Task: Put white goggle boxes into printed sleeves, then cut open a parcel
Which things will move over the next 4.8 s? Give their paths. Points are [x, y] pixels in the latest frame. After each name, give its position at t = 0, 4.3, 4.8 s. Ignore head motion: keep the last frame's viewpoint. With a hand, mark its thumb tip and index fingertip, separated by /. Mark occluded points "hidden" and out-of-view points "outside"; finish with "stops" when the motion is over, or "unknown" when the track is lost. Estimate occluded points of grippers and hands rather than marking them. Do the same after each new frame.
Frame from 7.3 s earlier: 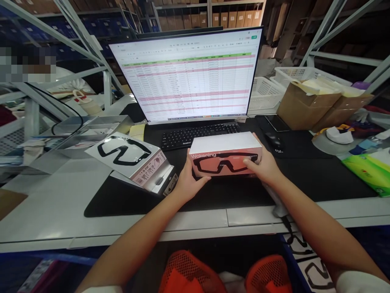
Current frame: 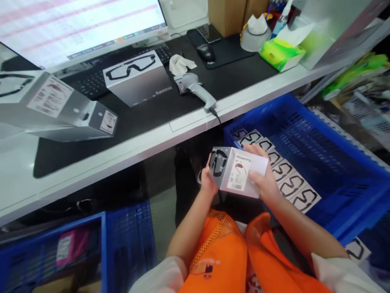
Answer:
silver goggle box with printed sleeve: [238, 172] [11, 203] [11, 203]
silver goggle box with printed sleeve: [305, 198] [239, 212] [231, 207]
right hand: [249, 171]/[251, 144] [247, 233]/[256, 212] [238, 231]/[243, 206]

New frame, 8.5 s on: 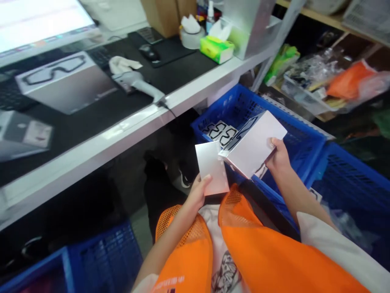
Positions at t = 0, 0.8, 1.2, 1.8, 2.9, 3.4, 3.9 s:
silver goggle box with printed sleeve: [211, 168] [189, 174] [186, 174] [192, 173] [192, 173] [192, 169] [176, 178]
silver goggle box with printed sleeve: [254, 144] [206, 174] [202, 182] [208, 179] [213, 180] [196, 163] [179, 145]
left hand: [211, 175]/[209, 172] [192, 187]/[191, 179] [194, 186]/[194, 179] [199, 185]/[199, 179] [198, 186]/[199, 182] [199, 184]/[196, 177] [172, 181]/[177, 173]
right hand: [270, 139]/[266, 132] [207, 198]/[214, 178] [207, 201]/[205, 191] [210, 201]/[212, 186] [212, 205]/[228, 172] unknown

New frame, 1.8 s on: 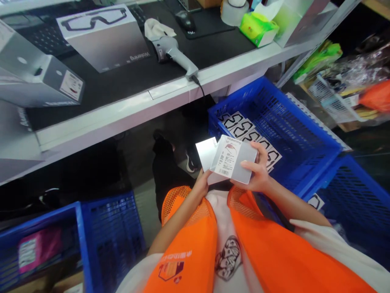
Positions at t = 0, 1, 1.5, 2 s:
silver goggle box with printed sleeve: [207, 155] [207, 156] [209, 151] [196, 156]
silver goggle box with printed sleeve: [235, 160] [237, 162] [224, 142] [211, 121]
left hand: [214, 168]/[212, 163] [213, 168]/[211, 166] [217, 166]/[211, 160] [194, 157]/[195, 152]
right hand: [229, 181]/[242, 165] [229, 186]/[260, 155] unknown

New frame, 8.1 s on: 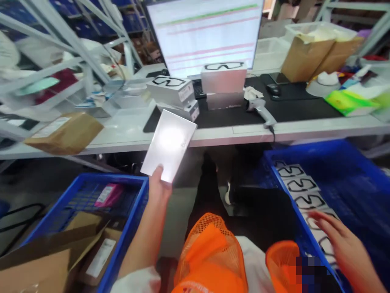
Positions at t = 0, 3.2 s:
silver goggle box with printed sleeve: [169, 146] [285, 171]
left hand: [161, 164]/[158, 158] [283, 199]/[276, 178]
right hand: [317, 217]/[309, 216] [325, 228]/[317, 195]

